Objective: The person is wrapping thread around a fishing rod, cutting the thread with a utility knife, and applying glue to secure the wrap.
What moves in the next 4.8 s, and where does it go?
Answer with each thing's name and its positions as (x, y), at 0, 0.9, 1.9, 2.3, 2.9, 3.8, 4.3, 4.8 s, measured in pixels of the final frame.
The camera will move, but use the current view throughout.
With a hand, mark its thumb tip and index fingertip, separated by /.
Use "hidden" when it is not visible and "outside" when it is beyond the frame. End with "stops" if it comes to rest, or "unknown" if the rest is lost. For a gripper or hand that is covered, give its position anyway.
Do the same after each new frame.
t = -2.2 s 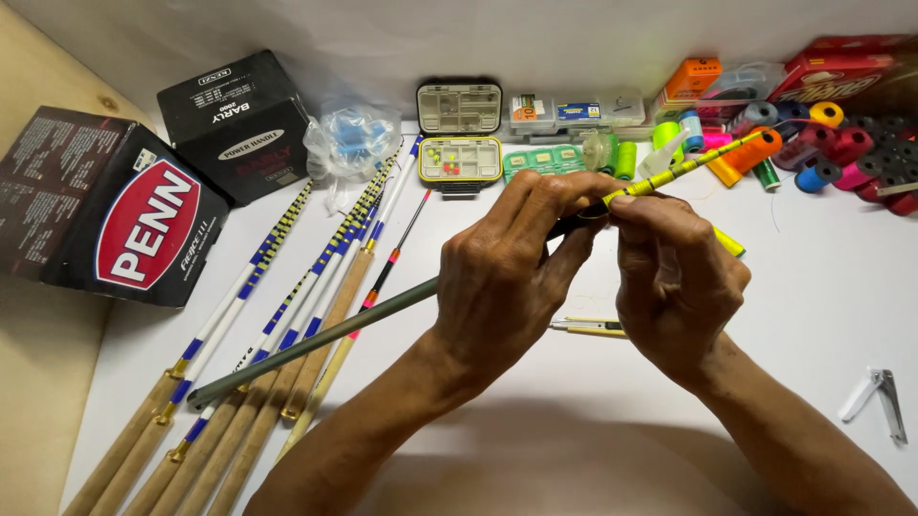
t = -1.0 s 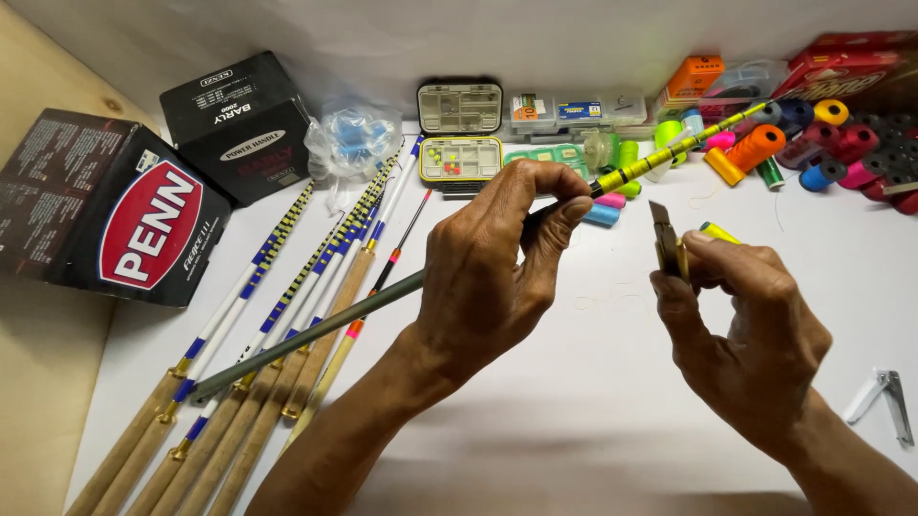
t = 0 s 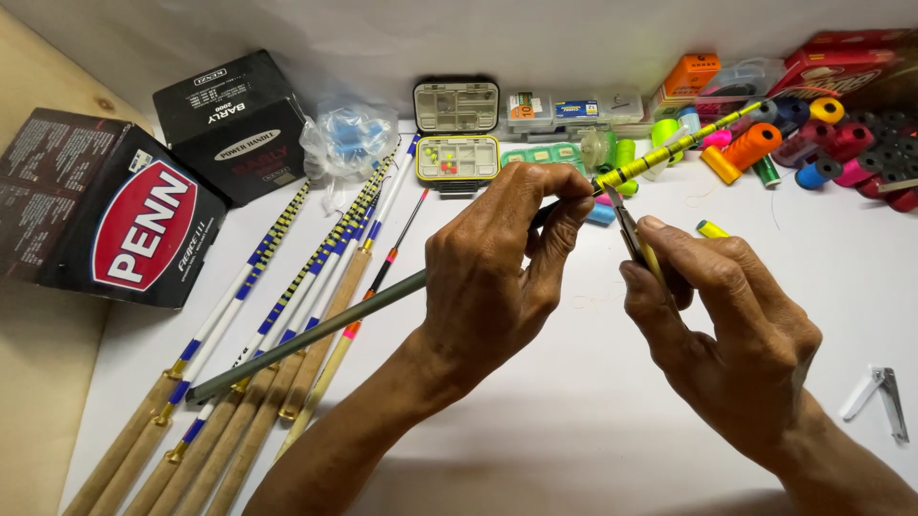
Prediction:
green fishing rod with yellow striped tip: (417, 281) (432, 255) (437, 256) (436, 256) (431, 256) (443, 265) stops
yellow utility knife: (641, 249) (608, 220) (606, 227) (610, 227) (562, 284) (596, 291) stops
left hand: (582, 199)/(578, 196) (566, 182)/(561, 179) (563, 187)/(561, 188) (563, 188)/(560, 192) (562, 188)/(562, 181) (587, 210)/(587, 211) (578, 218)/(585, 204) (582, 218)/(585, 196)
right hand: (637, 267)/(653, 233) (603, 229)/(607, 196) (597, 228)/(594, 196) (602, 224)/(598, 192) (570, 296)/(558, 277) (603, 214)/(600, 220) (616, 214)/(615, 224) (615, 214)/(614, 224)

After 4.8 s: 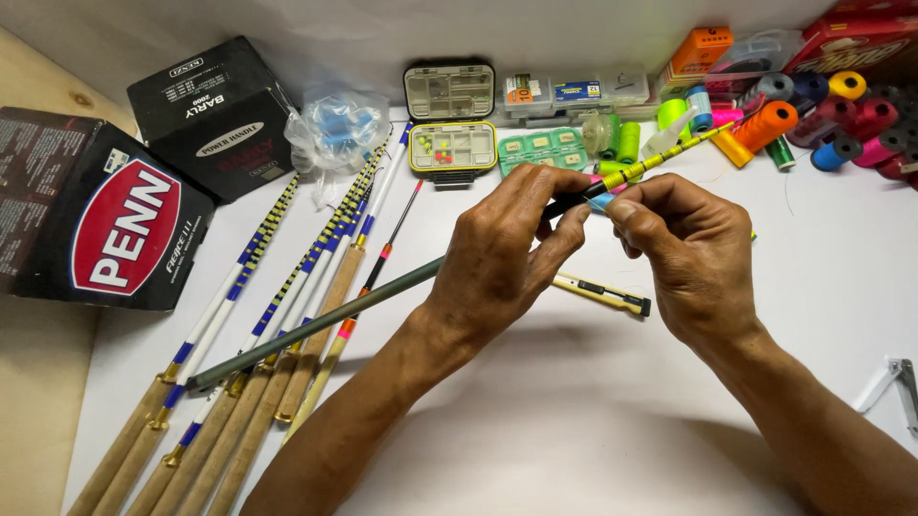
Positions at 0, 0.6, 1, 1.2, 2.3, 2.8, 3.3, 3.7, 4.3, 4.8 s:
small white glue cap: (687, 116) (687, 116) (687, 116) (687, 116) (685, 116) (688, 114) (686, 112) (688, 113) (696, 169) (693, 174)
left hand: (582, 212)/(584, 188) (584, 203)/(585, 193) (589, 215)/(571, 198) (601, 212)/(571, 196) (592, 203)/(563, 194) (591, 205)/(565, 195) (592, 205)/(564, 194) (591, 205)/(565, 195) (590, 205)/(564, 198) (590, 211)/(562, 203)
right hand: (617, 205)/(617, 216) (620, 216)/(623, 228) (617, 221)/(620, 236) (616, 221)/(620, 238) (667, 123)/(672, 126) (680, 118)/(677, 116) (675, 119)/(671, 123) (676, 118)/(673, 120) (695, 167)/(698, 167) (663, 168)/(673, 146)

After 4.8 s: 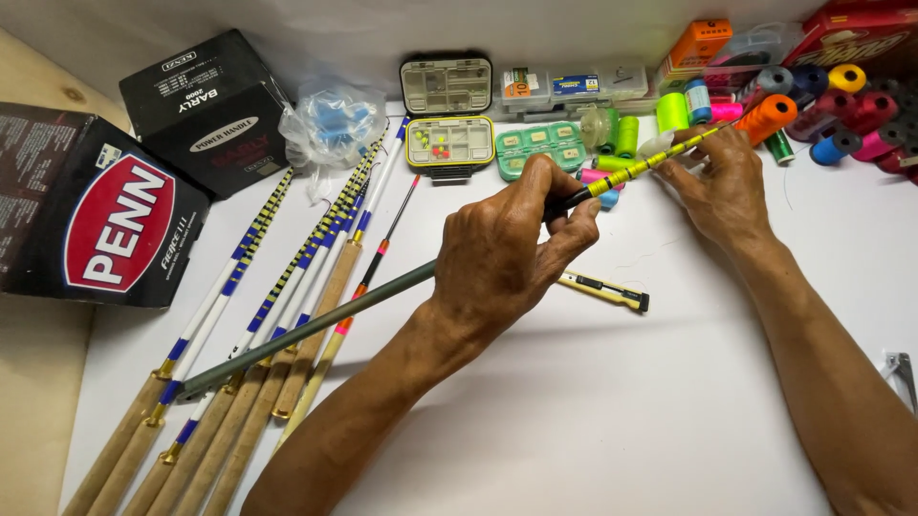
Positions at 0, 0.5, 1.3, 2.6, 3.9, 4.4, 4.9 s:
green fishing rod with yellow striped tip: (426, 271) (428, 271) (418, 274) (418, 278) (418, 278) (413, 277) (400, 279)
white glue bottle: (658, 148) (764, 127) (656, 197) (649, 203) (650, 202) (701, 159) (697, 134)
left hand: (588, 208)/(559, 200) (586, 210)/(556, 203) (561, 220)/(541, 213) (564, 227)/(538, 214) (567, 228)/(539, 213) (565, 217)/(535, 210) (551, 199)/(520, 202)
right hand: (662, 164)/(672, 142) (761, 145)/(776, 120) (652, 197)/(644, 187) (639, 208)/(638, 192) (639, 209)/(637, 193) (698, 173)/(715, 135) (694, 138)/(713, 129)

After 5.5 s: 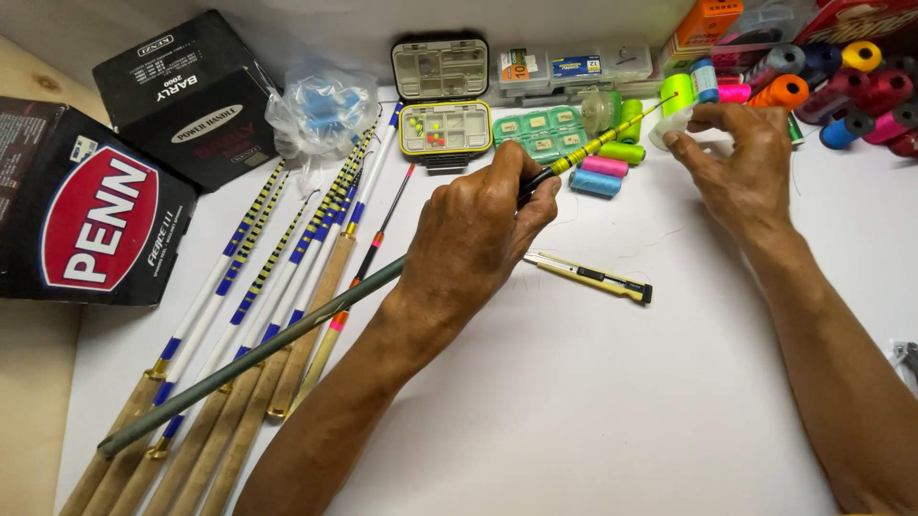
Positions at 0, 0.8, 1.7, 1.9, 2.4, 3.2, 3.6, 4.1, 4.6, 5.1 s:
green fishing rod with yellow striped tip: (394, 268) (399, 269) (404, 274) (394, 285) (390, 288) (388, 287) (389, 288) (391, 286) (391, 287) (397, 276)
small white glue cap: hidden (706, 100) (694, 103) (712, 79) stops
left hand: (553, 186)/(520, 188) (557, 192)/(526, 189) (571, 196)/(544, 189) (570, 194)/(545, 190) (557, 200)/(554, 189) (556, 198)/(562, 171) (558, 198)/(563, 182) (560, 198)/(563, 184) (556, 199)/(565, 156) (556, 189)/(542, 180)
right hand: (673, 134)/(694, 112) (715, 83)/(716, 80) (685, 105)/(693, 99) (671, 116)/(697, 74) (621, 177)/(616, 162) (589, 202)/(593, 200) (616, 195)/(595, 175) (601, 206)/(592, 168) (597, 204)/(584, 172) (558, 289)/(552, 245)

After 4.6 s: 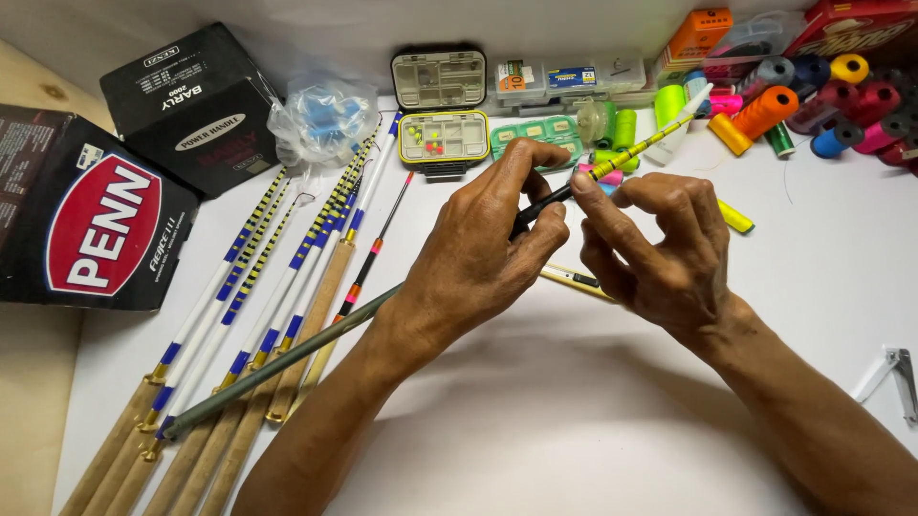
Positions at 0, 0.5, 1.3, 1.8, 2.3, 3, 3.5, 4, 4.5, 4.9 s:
green fishing rod with yellow striped tip: (392, 295) (397, 284) (404, 274) (412, 269) (412, 268) (413, 268) (412, 266) (398, 272) (367, 304) (360, 304)
yellow utility knife: (581, 281) (574, 278) (682, 163) (642, 205) (635, 201) (625, 197) (678, 172) (549, 266) (594, 276) (594, 276)
left hand: (554, 209)/(562, 167) (554, 200)/(541, 191) (572, 173)/(555, 178) (571, 176)/(563, 182) (573, 177)/(566, 182) (569, 176)/(562, 185) (569, 188)/(556, 170) (530, 201)/(548, 150) (557, 224)/(564, 188) (568, 233)/(569, 208)
right hand: (595, 214)/(581, 182) (556, 297)/(551, 253) (700, 173)/(661, 140) (636, 205)/(626, 168) (635, 207)/(624, 168) (626, 214)/(619, 173) (682, 191)/(679, 181) (560, 280)/(550, 260) (659, 152)/(640, 148) (630, 177)/(602, 171)

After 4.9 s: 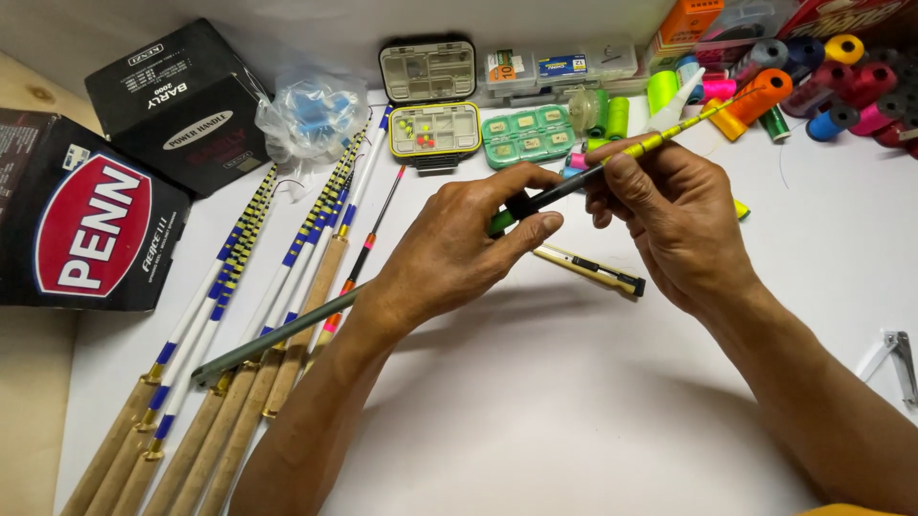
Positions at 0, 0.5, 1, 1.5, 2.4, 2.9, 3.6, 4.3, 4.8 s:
green fishing rod with yellow striped tip: (350, 298) (337, 295) (332, 294) (356, 288) (338, 275) (373, 265) (384, 274) (313, 285) (335, 283)
slim yellow thread spool: (740, 209) (740, 209) (740, 209) (740, 209) (655, 189) (629, 196) (623, 209) (637, 178) hidden
left hand: (555, 222)/(557, 196) (547, 195)/(562, 169) (548, 189)/(560, 167) (563, 204)/(587, 168) (564, 209)/(575, 177) (592, 250)/(587, 228) (599, 271)/(599, 266) (534, 186)/(540, 211) (543, 185)/(553, 216)
right hand: (617, 163)/(590, 158) (522, 253)/(528, 251) (578, 198)/(581, 170) (606, 177)/(594, 145) (660, 213)/(668, 199) (622, 222)/(648, 180) (610, 233)/(634, 200) (639, 198)/(650, 189) (570, 236)/(551, 185)

